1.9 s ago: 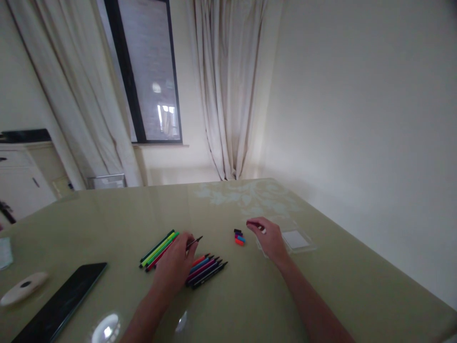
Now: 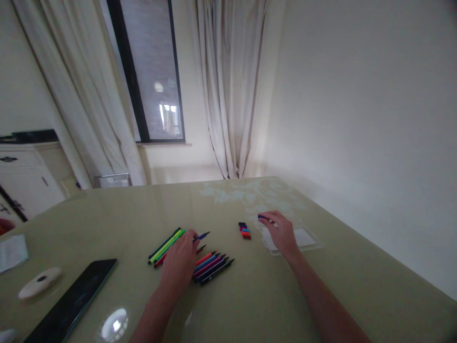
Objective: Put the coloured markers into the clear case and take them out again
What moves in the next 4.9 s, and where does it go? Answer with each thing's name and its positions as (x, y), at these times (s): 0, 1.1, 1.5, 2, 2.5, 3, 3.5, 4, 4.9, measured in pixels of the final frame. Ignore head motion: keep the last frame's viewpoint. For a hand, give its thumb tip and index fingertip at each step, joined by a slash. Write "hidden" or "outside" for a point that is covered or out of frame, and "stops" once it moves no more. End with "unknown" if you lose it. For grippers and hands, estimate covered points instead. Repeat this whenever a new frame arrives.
dark blue marker: (196, 239) (198, 258) stops
pink marker: (181, 242) (181, 242) (183, 239) (191, 243) (219, 243) (189, 251) (193, 259) stops
red marker: (162, 259) (162, 259) (162, 259) (162, 259) (162, 259) (162, 259) (173, 243) (214, 242) (192, 254)
dark blue marker cap: (262, 217) (235, 229) stops
pink marker cap: hidden (188, 234) (188, 234) (196, 237) (227, 241) (245, 226) (234, 232) hidden hidden
red marker cap: hidden hidden hidden hidden (183, 235) (182, 236) (182, 237) (223, 237) (235, 235)
left hand: (194, 241)/(197, 241) (201, 253)/(198, 259) (179, 244)/(178, 246) (186, 244)/(186, 246) (220, 245)/(222, 247) (191, 245)/(191, 250) (172, 244)/(171, 244) (206, 243)/(209, 246) (193, 246)/(192, 252)
right hand: (259, 216)/(256, 215) (239, 230)/(236, 231) (227, 243)/(222, 239) (217, 251)/(213, 247) (225, 241)/(221, 241) (245, 222)/(242, 223) (234, 231)/(234, 233) (222, 242)/(220, 232) (233, 235)/(231, 235)

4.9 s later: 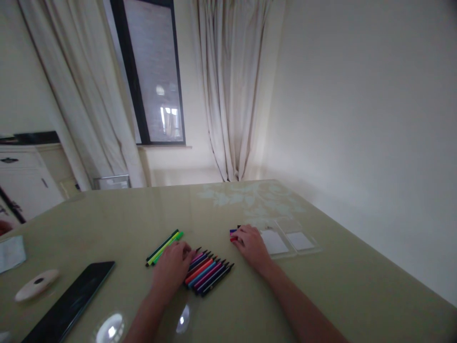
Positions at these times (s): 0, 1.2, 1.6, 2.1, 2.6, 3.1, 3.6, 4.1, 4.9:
bright green marker: (167, 248) (186, 237) (182, 251) stops
neon yellow marker: (164, 248) (164, 248) (164, 248) (174, 244) (217, 243) (181, 236) (177, 254) stops
dark green marker: (162, 245) (162, 245) (162, 245) (162, 245) (162, 245) (162, 245) (167, 239) (204, 233) (184, 229)
bright green marker cap: (181, 234) (258, 221) (247, 229) (233, 239) (234, 237) stops
neon yellow marker cap: hidden hidden (176, 234) (177, 238) (225, 242) (249, 223) (234, 240) stops
dark green marker cap: hidden hidden hidden hidden (175, 232) (175, 232) (174, 232) (214, 227) (259, 217)
left hand: (192, 249)/(190, 255) (184, 238)/(186, 237) (178, 247)/(178, 253) (166, 247)/(164, 248) (209, 249)/(214, 248) (182, 238)/(183, 240) (162, 242)/(160, 237) (193, 237)/(194, 236) (180, 232)/(185, 237)
right hand: (232, 238)/(230, 238) (255, 219)/(253, 216) (243, 235)/(241, 239) (234, 240)/(231, 242) (225, 244)/(222, 238) (248, 224)/(245, 223) (236, 239)/(234, 239) (229, 237)/(228, 224) (255, 219)/(251, 217)

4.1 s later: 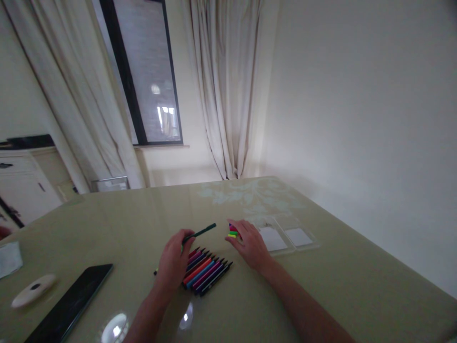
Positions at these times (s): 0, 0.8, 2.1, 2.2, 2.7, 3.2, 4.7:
clear plastic case: (284, 235) (284, 235) (284, 235) (284, 235) (284, 234) hidden (269, 237)
black marker: (216, 278) (216, 278) (222, 273) (222, 273) (213, 266) (205, 262) (200, 258)
dark violet marker: (212, 276) (212, 276) (219, 269) (220, 269) (210, 263) (203, 259) (199, 255)
purple marker: (208, 274) (208, 274) hidden hidden (207, 261) (202, 256) (197, 253)
light blue marker: (204, 272) (204, 272) hidden hidden (205, 258) (199, 254) (195, 251)
orange marker: (199, 270) (199, 270) hidden hidden (201, 256) (197, 250) (193, 249)
brown marker: (197, 266) (197, 266) hidden hidden hidden (196, 248) hidden
dark blue marker: (196, 262) (196, 262) hidden hidden hidden (195, 245) hidden
bright green marker: (176, 255) (176, 255) (176, 255) (176, 255) (173, 258) (171, 253) (168, 246)
neon yellow marker: (172, 256) (172, 256) (172, 256) (172, 256) (168, 260) (166, 252) (166, 244)
dark green marker: (199, 233) (180, 229) (173, 253) (173, 253) (172, 252) (168, 246) (168, 239)
dark green marker cap: (212, 226) (257, 215) (232, 240) stops
left hand: (191, 237)/(193, 236) (178, 233)/(183, 237) (219, 259)/(203, 241) (228, 267)/(209, 243) (215, 261)/(191, 243) (209, 259)/(188, 238) (203, 255)/(184, 233)
right hand: (228, 236)/(226, 223) (253, 216)/(250, 215) (230, 241)/(229, 239) (232, 236)/(231, 235) (261, 231)/(262, 234) unknown

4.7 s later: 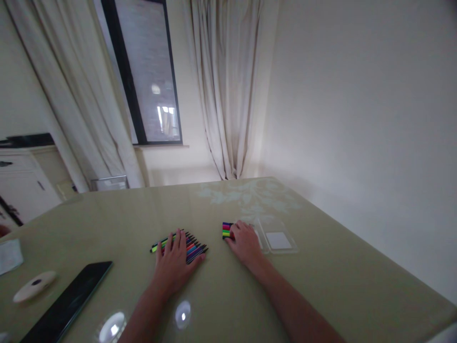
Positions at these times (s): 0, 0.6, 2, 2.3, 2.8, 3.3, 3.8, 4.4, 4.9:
clear plastic case: (266, 236) (266, 237) (257, 237) (254, 238) (254, 239) (256, 241) stops
black marker: (198, 256) (198, 256) (199, 256) (201, 255) (201, 256) (202, 257) (200, 260) (204, 260) (200, 247)
orange marker cap: hidden (233, 236) (226, 237) (222, 238) stops
dark blue marker cap: (226, 224) (226, 224) (219, 223) (215, 221) stops
pink marker cap: (226, 227) (226, 227) (219, 226) (215, 226) stops
red marker cap: (229, 229) (229, 229) (219, 229) (217, 228) stops
bright green marker cap: (226, 232) (226, 232) (219, 231) (214, 232) stops
neon yellow marker cap: (226, 234) (226, 234) (219, 234) (214, 235) stops
dark green marker cap: (226, 238) (226, 238) (219, 238) (214, 239) stops
left hand: (201, 254)/(183, 233) (200, 256)/(187, 233) (198, 256)/(195, 257) (201, 256)/(196, 257) (200, 256)/(197, 258) (201, 257)/(199, 258) (194, 239)/(196, 246) (207, 257)/(204, 260) (209, 242)/(206, 249)
right hand: (227, 238)/(230, 234) (244, 234)/(243, 238) (253, 229)/(253, 225) (250, 228)/(249, 226) (251, 230)/(250, 228) (254, 231)/(254, 229) (235, 232)/(235, 233) (224, 219)/(224, 220) (226, 218)/(226, 220)

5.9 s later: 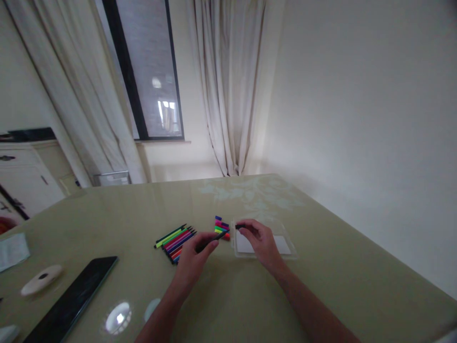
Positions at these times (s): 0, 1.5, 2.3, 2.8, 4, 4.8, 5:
black marker: (211, 240) (225, 267) (232, 277) stops
orange marker: hidden hidden (190, 245) (192, 245) (223, 243) (231, 274) (231, 274)
brown marker: hidden hidden (189, 242) hidden hidden hidden (199, 247)
black marker cap: (240, 227) (240, 261) (247, 271) stops
orange marker cap: (226, 235) (226, 235) (225, 234) (227, 230) (234, 240) hidden hidden
left hand: (218, 241)/(218, 237) (199, 230)/(199, 236) (181, 240)/(183, 242) (186, 245)/(188, 247) (216, 245)/(221, 245) (234, 279)/(240, 269) (207, 246)/(206, 251)
right hand: (240, 230)/(236, 227) (238, 267)/(236, 264) (228, 229)/(229, 232) (227, 233)/(229, 234) (232, 240)/(232, 240) (225, 246)/(223, 250) (225, 246)/(223, 249)

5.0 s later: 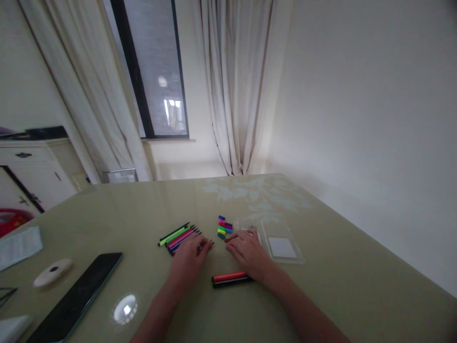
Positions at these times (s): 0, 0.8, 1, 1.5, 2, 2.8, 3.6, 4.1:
brown marker: (202, 247) (212, 240) (213, 241) (223, 243) (231, 262) (226, 271) stops
dark green marker: (174, 232) (174, 232) (174, 232) (174, 232) (174, 232) (176, 229) (184, 223) (215, 232)
brown marker cap: (229, 240) (237, 233) (237, 233) (236, 239) hidden hidden (243, 266) (243, 266)
dark green marker cap: (221, 236) (221, 236) (221, 236) (221, 236) (221, 236) (226, 241) (232, 235) (239, 228)
left hand: (210, 245)/(209, 250) (212, 241)/(213, 241) (214, 242)/(214, 243) (219, 246)/(222, 245) (228, 264)/(232, 264) (169, 235)/(171, 233) (178, 227)/(182, 224) (207, 234)/(209, 231)
right hand: (229, 246)/(226, 249) (236, 235)/(235, 231) (237, 235)/(235, 232) (235, 239)/(233, 238) (233, 239)/(230, 242) (224, 248)/(226, 251) (232, 237)/(230, 237) (239, 230)/(237, 227)

